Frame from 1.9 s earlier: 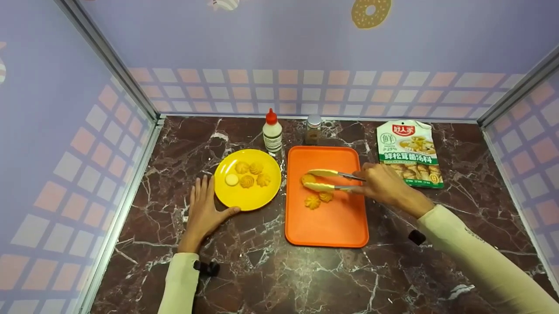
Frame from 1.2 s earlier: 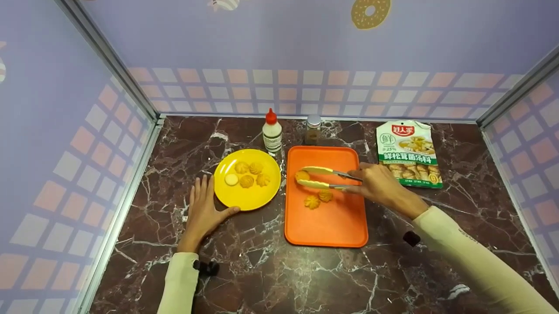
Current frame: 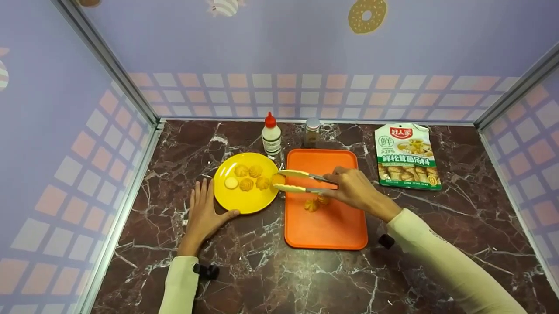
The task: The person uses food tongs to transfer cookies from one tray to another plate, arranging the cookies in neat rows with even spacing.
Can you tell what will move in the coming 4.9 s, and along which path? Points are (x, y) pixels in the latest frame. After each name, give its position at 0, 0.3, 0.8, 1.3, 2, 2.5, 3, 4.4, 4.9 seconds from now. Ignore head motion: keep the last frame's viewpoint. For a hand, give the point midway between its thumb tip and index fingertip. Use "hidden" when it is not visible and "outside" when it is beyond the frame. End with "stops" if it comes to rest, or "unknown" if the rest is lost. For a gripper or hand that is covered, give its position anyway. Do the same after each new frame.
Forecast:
metal tongs with yellow tips: (308, 182) (301, 183) (291, 186) (281, 189) (272, 192) (269, 193) (267, 194) (279, 188) (294, 185)
round golden cookie: (279, 180) (271, 181) (261, 185) (251, 189) (242, 193) (239, 194) stops
right hand: (318, 184) (311, 184) (299, 187) (289, 190) (280, 191) (276, 191) (275, 193) (286, 187) (303, 186)

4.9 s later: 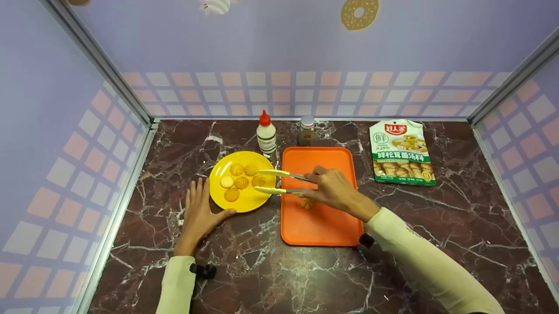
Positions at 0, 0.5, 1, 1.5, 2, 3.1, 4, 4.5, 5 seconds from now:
metal tongs with yellow tips: (289, 183) (305, 180) (317, 178) (330, 179) (340, 188) (353, 200) (352, 200) (353, 199) (352, 196)
right hand: (298, 184) (314, 182) (326, 182) (341, 183) (351, 190) (364, 202) (363, 201) stops

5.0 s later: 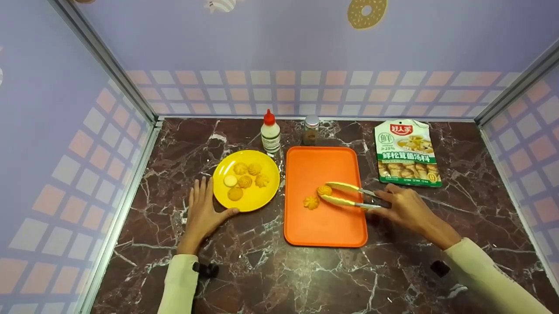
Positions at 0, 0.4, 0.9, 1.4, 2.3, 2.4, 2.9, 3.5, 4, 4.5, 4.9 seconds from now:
metal tongs with yellow tips: (356, 196) (354, 194) (348, 192) (340, 191) (323, 188) (322, 188) (315, 188) (306, 188) (297, 190) (289, 191) (285, 191)
ridged golden cookie: (324, 190) (322, 187) (316, 186) (307, 185) (290, 185) (289, 185) (283, 186) (274, 187) (265, 189) (258, 190) (255, 192)
right hand: (368, 198) (366, 196) (360, 194) (353, 193) (336, 190) (334, 190) (326, 190) (316, 190) (307, 190) (299, 191) (294, 192)

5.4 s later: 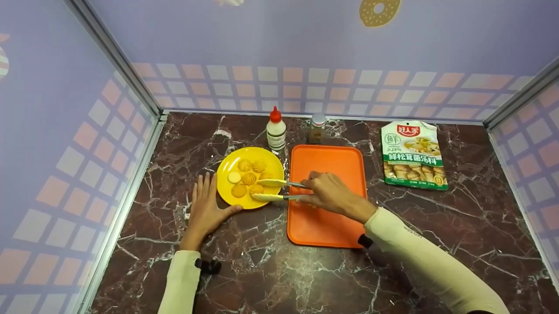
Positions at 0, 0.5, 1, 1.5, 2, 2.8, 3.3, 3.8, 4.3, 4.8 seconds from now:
metal tongs with yellow tips: (286, 190) (282, 191) (279, 193) (280, 194) (290, 193) (310, 188) (321, 180) (332, 182) (343, 187) (347, 198)
right hand: (294, 191) (291, 194) (288, 195) (288, 196) (301, 194) (319, 191) (331, 184) (343, 186) (354, 194) (359, 204)

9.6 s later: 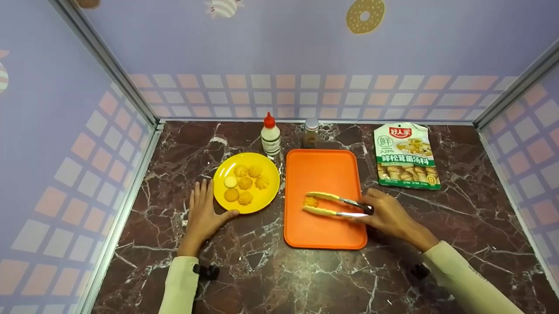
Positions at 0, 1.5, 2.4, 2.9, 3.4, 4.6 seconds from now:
metal tongs with yellow tips: (339, 207) (334, 197) (321, 192) (316, 192) (309, 192) (295, 193)
flower-shaped golden cookie: (310, 202) (304, 193) (291, 189) (285, 189) (279, 190) (267, 193)
right hand: (352, 211) (345, 201) (333, 196) (327, 196) (320, 195) (306, 196)

